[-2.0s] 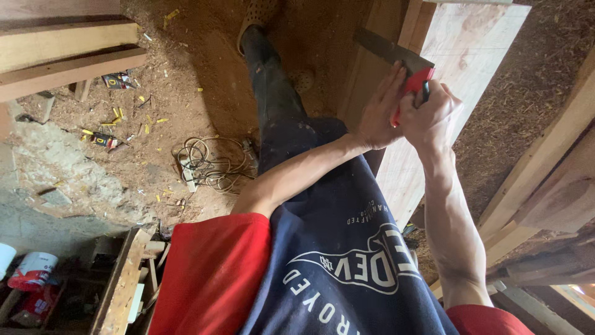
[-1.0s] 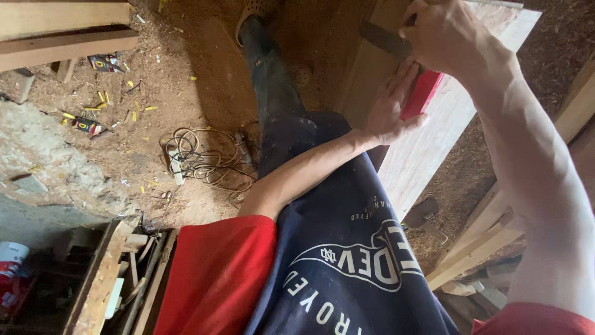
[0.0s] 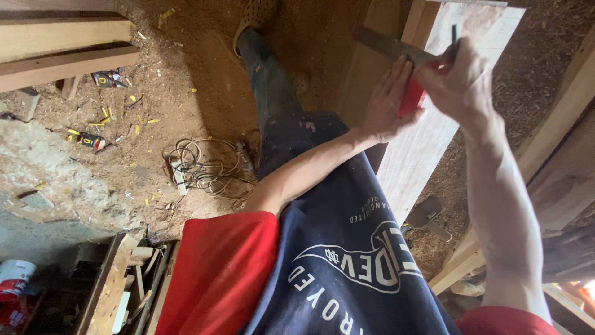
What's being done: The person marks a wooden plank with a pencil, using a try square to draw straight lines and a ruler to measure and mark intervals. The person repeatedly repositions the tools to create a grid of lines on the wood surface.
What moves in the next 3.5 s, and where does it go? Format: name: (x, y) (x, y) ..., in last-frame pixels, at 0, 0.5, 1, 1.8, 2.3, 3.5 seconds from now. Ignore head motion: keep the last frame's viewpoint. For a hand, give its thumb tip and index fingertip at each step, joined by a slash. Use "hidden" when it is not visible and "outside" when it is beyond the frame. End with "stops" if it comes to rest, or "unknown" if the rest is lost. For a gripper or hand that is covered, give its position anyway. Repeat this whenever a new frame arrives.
try square with red handle: (413, 58) (414, 57) (413, 55) (416, 54) (417, 54) (421, 39)
left hand: (424, 111)/(406, 63) (424, 109)/(406, 61) (423, 108)/(406, 59) (425, 106)/(407, 59) (425, 106)/(407, 57) (433, 88)/(417, 33)
right hand: (430, 61)/(449, 62) (430, 72)/(446, 67) (432, 68)/(444, 65) (416, 12)/(426, 10) outside (440, 58)/(447, 58)

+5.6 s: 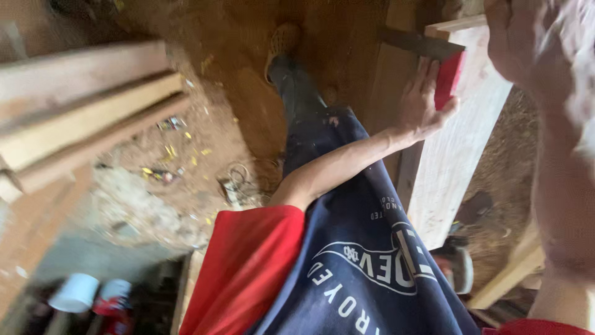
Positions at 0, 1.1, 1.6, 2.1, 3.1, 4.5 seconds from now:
try square with red handle: (437, 51) (491, 162) stops
black pencil: hidden (464, 209) (440, 219) (413, 229) hidden (418, 252)
stacked pair of pale wooden planks: (446, 154) (446, 154) (439, 178) (440, 179) (442, 186) (429, 177)
left hand: (455, 101)/(432, 62) (366, 189)/(374, 175) (411, 167)/(426, 189) (423, 169)/(438, 178) (470, 184)/(460, 183) (464, 182)/(475, 177)
right hand: (493, 2)/outside (502, 201)/(492, 205) (408, 257)/(406, 267) (419, 231)/(417, 235) (419, 275)/(417, 269) (423, 248)/(425, 247)

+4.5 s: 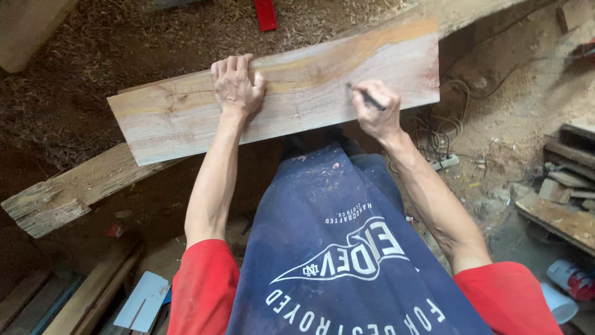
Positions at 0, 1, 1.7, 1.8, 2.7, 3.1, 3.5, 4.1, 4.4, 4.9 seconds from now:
try square with red handle: (260, 9) (260, 9) (260, 9) (260, 9) outside (289, 46) (260, 85) (233, 76) (233, 65) (240, 82)
black pencil: (367, 97) (445, 102) (448, 21) (411, 15) (313, 30) (310, 125) (411, 139) (298, 78) (298, 82) (263, 73)
stacked pair of pale wooden planks: (279, 95) (281, 93) (281, 95) (283, 92) (293, 82) stops
left hand: (258, 74)/(250, 56) (241, 73)/(224, 72) (243, 74)/(219, 71) (241, 72)/(219, 71) (243, 65)/(236, 52) (265, 86)/(263, 75) (226, 72)/(220, 57) (211, 59)/(212, 51) (213, 51)/(214, 42) (223, 72)/(224, 63)
right hand: (360, 92)/(358, 89) (431, 80)/(430, 75) (422, 42)/(438, 45) (390, 38)/(406, 14) (300, 28)/(309, 35) (300, 120)/(315, 127) (395, 131)/(395, 144) (290, 69)/(290, 72) (290, 73)/(292, 78) (256, 71)/(257, 66)

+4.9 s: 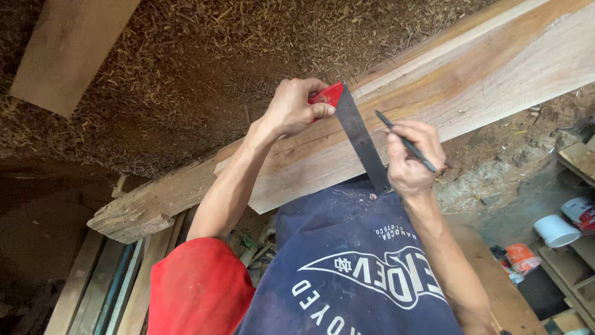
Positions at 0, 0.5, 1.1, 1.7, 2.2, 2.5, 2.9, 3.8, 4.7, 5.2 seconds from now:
try square with red handle: (353, 123) (354, 120) (352, 118) (355, 121) (360, 118) (360, 116) (361, 119) (393, 104) (390, 101) (395, 103)
black pencil: (406, 141) (389, 138) (385, 132) (399, 76) (413, 138) (400, 131) (409, 151) (447, 124) (438, 128) (467, 102)
left hand: (334, 114)/(328, 94) (336, 111)/(329, 92) (337, 112)/(329, 93) (338, 113)/(329, 94) (343, 110)/(335, 89) (342, 109)/(334, 89) (341, 109)/(333, 89) (376, 91)/(367, 73) (374, 92)/(364, 72) (380, 91)/(370, 72)
right hand: (395, 135)/(397, 130) (381, 132)/(382, 126) (378, 128)/(380, 123) (387, 69)/(380, 69) (405, 131)/(405, 127) (389, 125)/(391, 120) (397, 143)/(396, 141) (440, 120)/(440, 115) (432, 119)/(431, 119) (462, 94)/(461, 90)

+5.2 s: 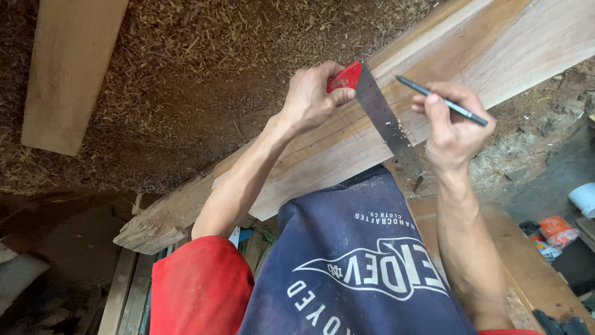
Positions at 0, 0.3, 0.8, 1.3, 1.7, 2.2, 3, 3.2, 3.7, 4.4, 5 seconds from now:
try square with red handle: (375, 104) (375, 103) (378, 103) (380, 91) (492, 87) (541, 10) outside outside outside outside outside
black pencil: (442, 100) (426, 119) (429, 141) (462, 71) outside outside outside outside outside outside outside
left hand: (355, 96)/(345, 76) (356, 95)/(345, 76) (355, 94)/(344, 73) (362, 87)/(352, 73) (462, 78)/(447, 68) outside outside outside outside outside outside
right hand: (435, 93)/(434, 88) (421, 114)/(421, 110) (417, 128)/(420, 125) (449, 69)/(445, 62) outside outside outside outside outside outside outside

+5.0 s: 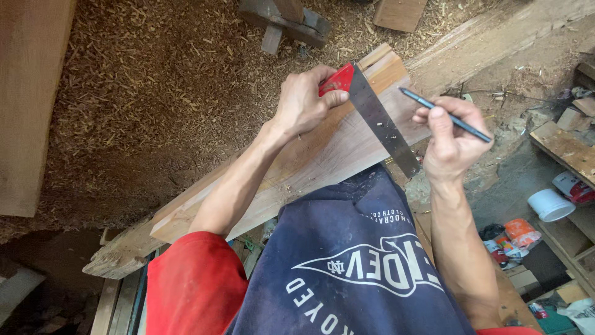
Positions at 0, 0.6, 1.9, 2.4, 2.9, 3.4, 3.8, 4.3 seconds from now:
try square with red handle: (370, 106) (370, 104) (369, 107) (364, 147) (385, 133) (381, 121) stops
black pencil: (445, 114) (424, 121) (443, 174) (472, 174) (432, 154) (426, 154) stops
left hand: (349, 98)/(336, 77) (348, 98)/(338, 76) (346, 93)/(331, 69) (377, 169)/(366, 179) (389, 178)/(399, 164) (378, 174)/(393, 147) stops
right hand: (439, 107)/(439, 102) (415, 115)/(415, 111) (428, 163)/(430, 164) (452, 183)/(430, 172) (401, 159)/(417, 163) (396, 157)/(412, 164) stops

